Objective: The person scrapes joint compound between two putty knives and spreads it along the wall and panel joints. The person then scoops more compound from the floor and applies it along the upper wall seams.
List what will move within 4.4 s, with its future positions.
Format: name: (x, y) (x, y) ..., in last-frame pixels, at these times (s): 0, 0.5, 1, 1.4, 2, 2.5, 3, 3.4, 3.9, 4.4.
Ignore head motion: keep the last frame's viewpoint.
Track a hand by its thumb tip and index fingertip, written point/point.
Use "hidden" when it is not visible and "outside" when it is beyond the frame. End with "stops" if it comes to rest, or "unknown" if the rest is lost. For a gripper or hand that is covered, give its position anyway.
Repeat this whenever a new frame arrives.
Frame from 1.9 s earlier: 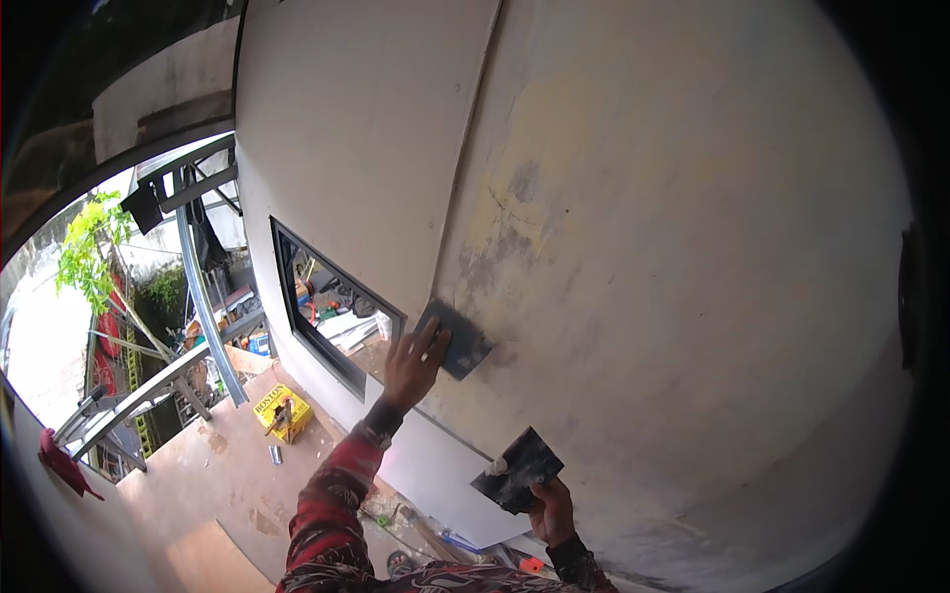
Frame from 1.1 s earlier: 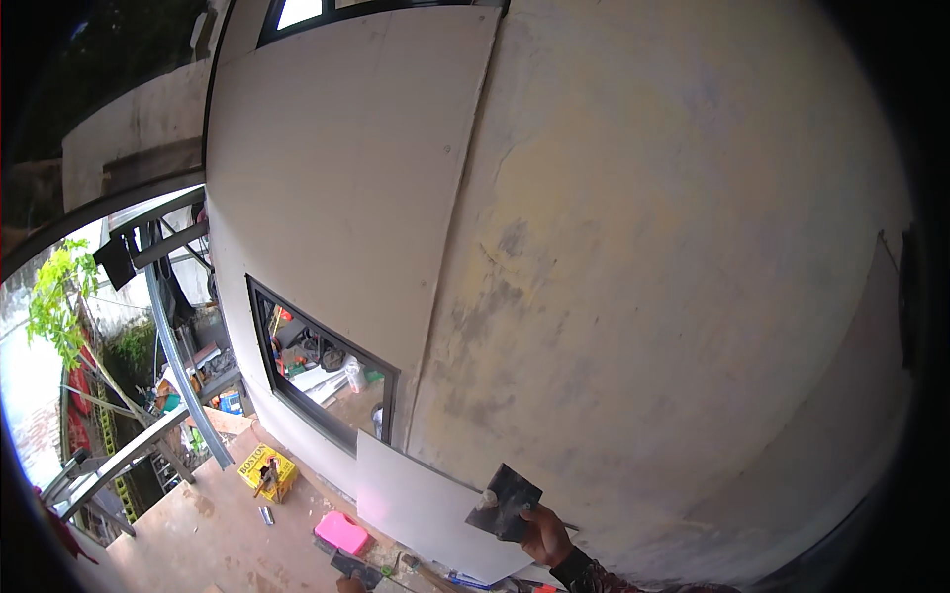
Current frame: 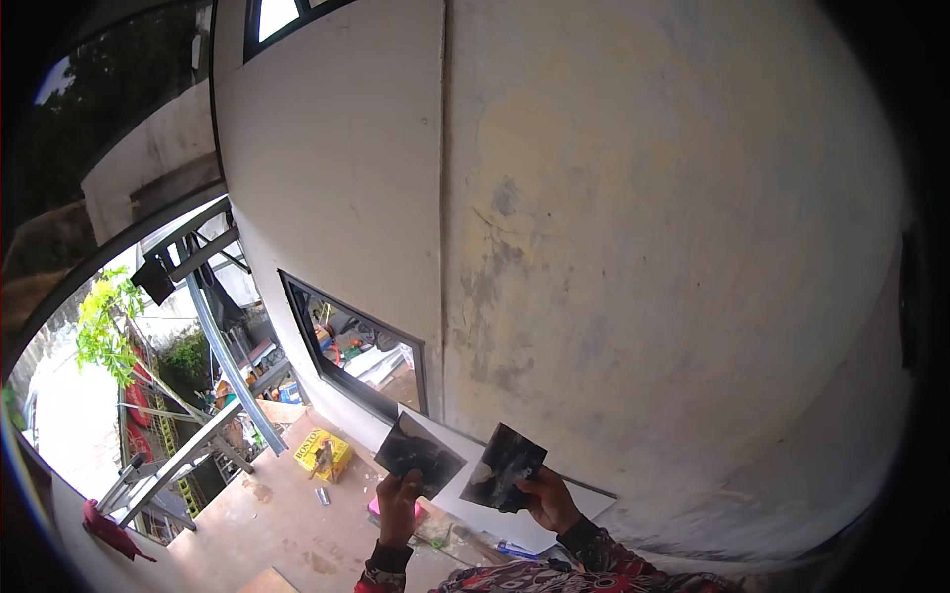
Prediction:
dark rectangular putty knife: (419, 454) (465, 469) (465, 484) (461, 458) (461, 480) (549, 447) (542, 454) (522, 481) (516, 483) (502, 438)
dark rectangular putty knife: (505, 468) (520, 467) (544, 445) (548, 454) (556, 449) (578, 498) (594, 486) (599, 460) (614, 467) (597, 437)
left hand: (417, 477)/(421, 477) (459, 498)/(464, 484) (459, 509)/(468, 492) (457, 495)/(454, 469) (455, 489)/(457, 478) (535, 453)/(545, 454) (531, 466)/(537, 459) (517, 490)/(514, 480) (512, 473)/(517, 478) (497, 463)/(506, 444)
right hand: (520, 480)/(512, 463) (533, 480)/(525, 466) (564, 456)/(552, 441) (569, 465)/(555, 450) (566, 469)/(565, 468) (580, 511)/(583, 497) (593, 501)/(589, 490) (602, 480)/(599, 463) (615, 481)/(609, 464) (608, 461)/(604, 447)

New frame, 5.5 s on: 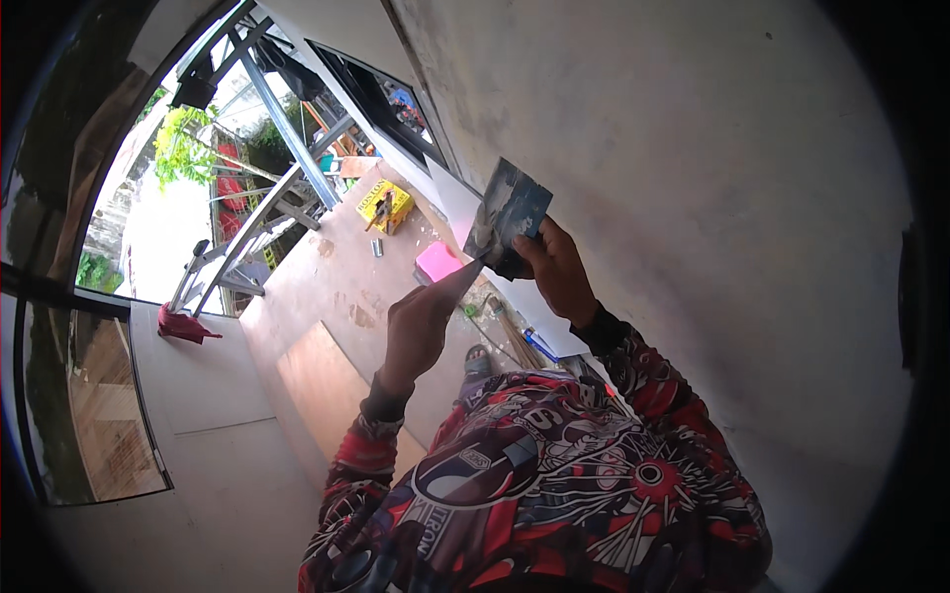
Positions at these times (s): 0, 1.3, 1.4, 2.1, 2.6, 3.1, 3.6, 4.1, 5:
dark rectangular putty knife: (508, 218) (521, 245) (518, 246) (515, 249) (518, 250) (520, 255) stops
right hand: (520, 236)/(512, 226) (542, 248)/(527, 235) (541, 250)/(526, 237) (537, 254)/(521, 242) (537, 256)/(523, 244) (540, 259)/(526, 247) stops

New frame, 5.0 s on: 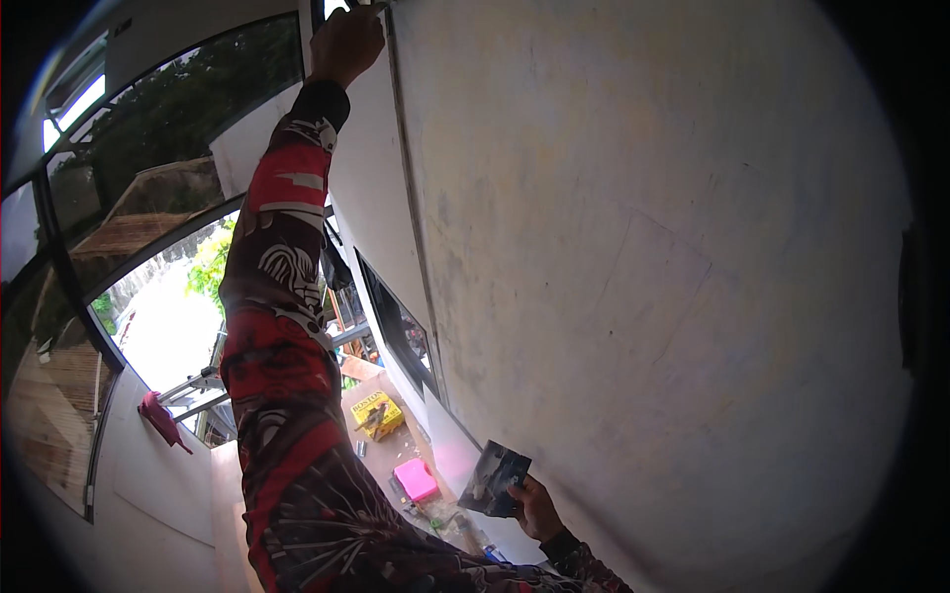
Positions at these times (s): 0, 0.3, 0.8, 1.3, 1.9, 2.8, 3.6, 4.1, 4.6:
dark rectangular putty knife: (368, 7) (370, 19) (392, 42) (383, 3) (393, 13) (417, 375) (437, 504) (444, 507) (336, 200)
dark rectangular putty knife: (496, 479) (495, 482) (494, 485) (495, 482) (494, 484) (491, 466) (488, 465) (488, 464) (485, 456)
left hand: (373, 19)/(377, 12) (374, 35)/(372, 28) (384, 59)/(391, 43) (372, 8)/(370, 2) (379, 31)/(384, 18) (397, 387)/(402, 372) (422, 515)/(438, 500) (428, 516)/(446, 507) (333, 220)/(339, 217)
right hand: (509, 486)/(499, 476) (508, 488)/(499, 478) (507, 489)/(497, 479) (509, 489)/(500, 480) (508, 490)/(499, 481) (507, 481)/(500, 468) (503, 478)/(495, 467) (501, 478)/(494, 470) (500, 469)/(494, 454)

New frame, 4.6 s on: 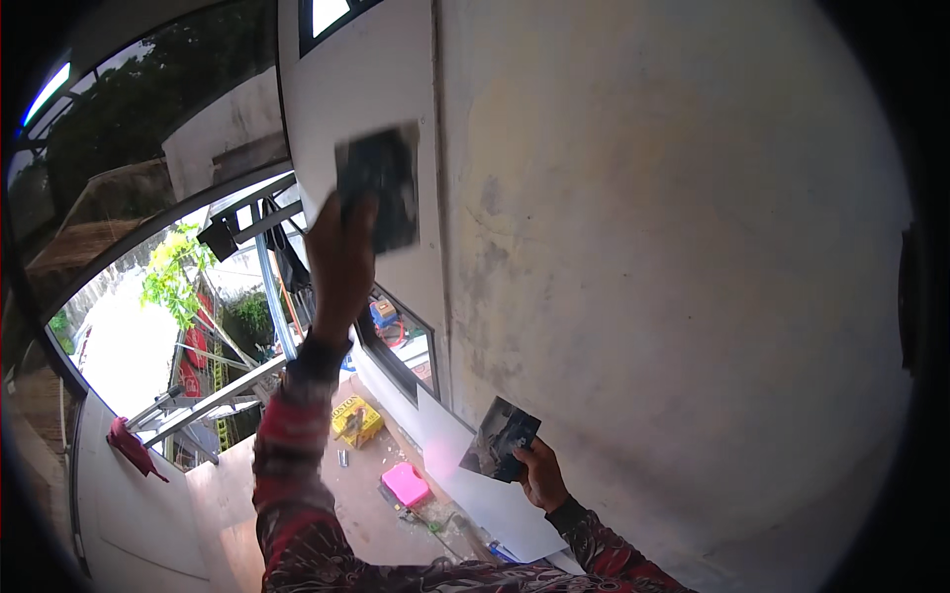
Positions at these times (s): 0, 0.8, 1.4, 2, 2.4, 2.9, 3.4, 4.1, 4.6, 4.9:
dark rectangular putty knife: (377, 188) outside (412, 11) outside outside hidden hidden (457, 60) (458, 220) (394, 428)
dark rectangular putty knife: (500, 439) (523, 466) (527, 468) (520, 470) (512, 474) stops
left hand: (375, 209)/(377, 206) (431, 20)/(419, 16) (416, 20)/(406, 24) (438, 0)/outside outside outside outside (444, 81)/(445, 69) (441, 240)/(453, 216) (389, 430)/(391, 428)
right hand: (517, 449)/(508, 436) (538, 475)/(527, 466) (540, 476)/(529, 469) (533, 479)/(523, 470) (535, 476)/(524, 467) (530, 478)/(521, 470) (529, 482)/(521, 473) stops

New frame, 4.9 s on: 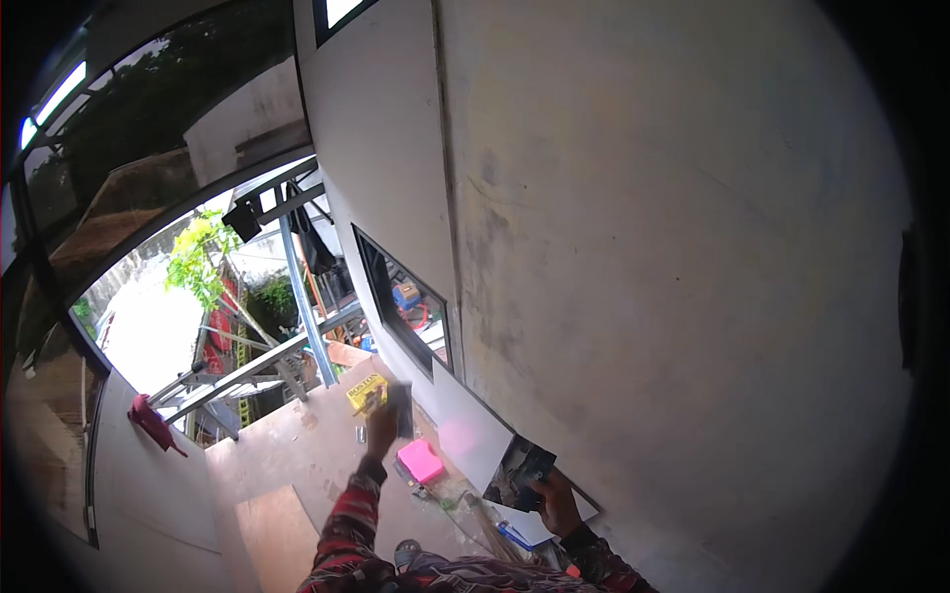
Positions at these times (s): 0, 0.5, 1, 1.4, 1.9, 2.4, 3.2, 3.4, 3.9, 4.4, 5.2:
dark rectangular putty knife: (398, 411) (382, 516) (381, 495) (418, 530) (445, 408) (447, 166) (479, 154) (450, 145) (472, 124) (460, 88) (446, 51)
dark rectangular putty knife: (520, 473) (472, 502) (455, 521) (478, 586) outside (558, 577) (591, 558) stops
left hand: (393, 413)/(395, 411) (385, 510)/(386, 509) (375, 490)/(380, 489) (414, 528)/(421, 523) (434, 423)/(438, 414) (450, 201)/(446, 181) (482, 193)/(477, 169) (462, 183)/(454, 161) (477, 163)/(472, 144) (470, 126)/(465, 114) (460, 82)/(456, 73)
right hand: (530, 482)/(525, 473) (483, 512)/(484, 503) (461, 534)/(464, 522) outside/(485, 588) outside outside/(574, 580) (599, 573)/(610, 557) stops

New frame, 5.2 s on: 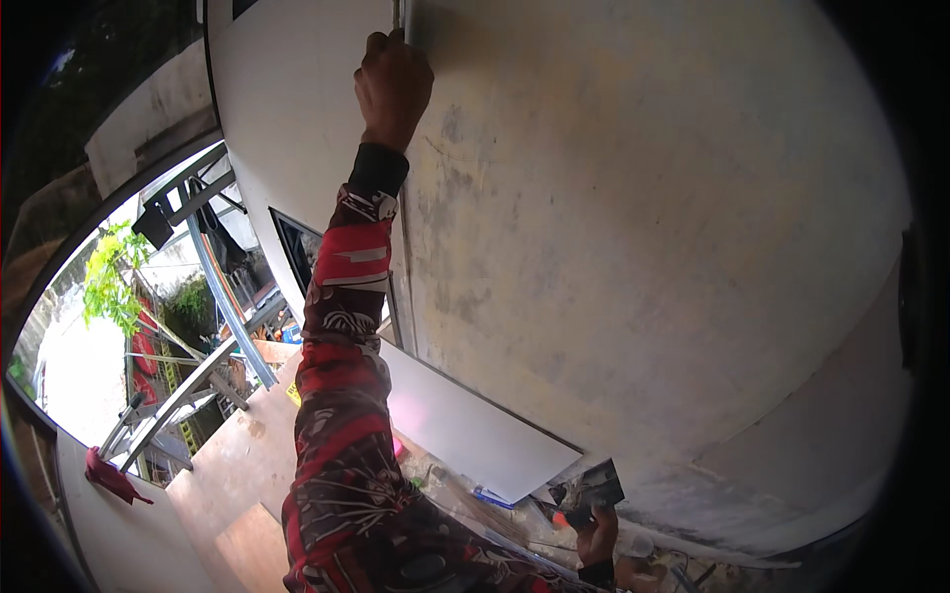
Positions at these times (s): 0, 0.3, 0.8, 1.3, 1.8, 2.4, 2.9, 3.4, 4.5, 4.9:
dark rectangular putty knife: (401, 18) (414, 5) outside outside hidden hidden hidden hidden (389, 469) outside
dark rectangular putty knife: (586, 492) (585, 494) (586, 494) (586, 493) (584, 495) (585, 498) (586, 501) (587, 502) (534, 534) (542, 578)
left hand: (413, 49)/(407, 40) (422, 36)/(418, 33) (431, 10)/(424, 11) outside outside outside outside outside (367, 471)/(371, 468) (393, 1)/outside
right hand: (598, 505)/(599, 491) (596, 508)/(599, 494) (597, 507)/(601, 491) (595, 509)/(599, 494) (593, 512)/(597, 496) (592, 515)/(597, 498) (593, 515)/(596, 501) (590, 518)/(594, 500) (538, 544)/(540, 530) outside/(555, 582)

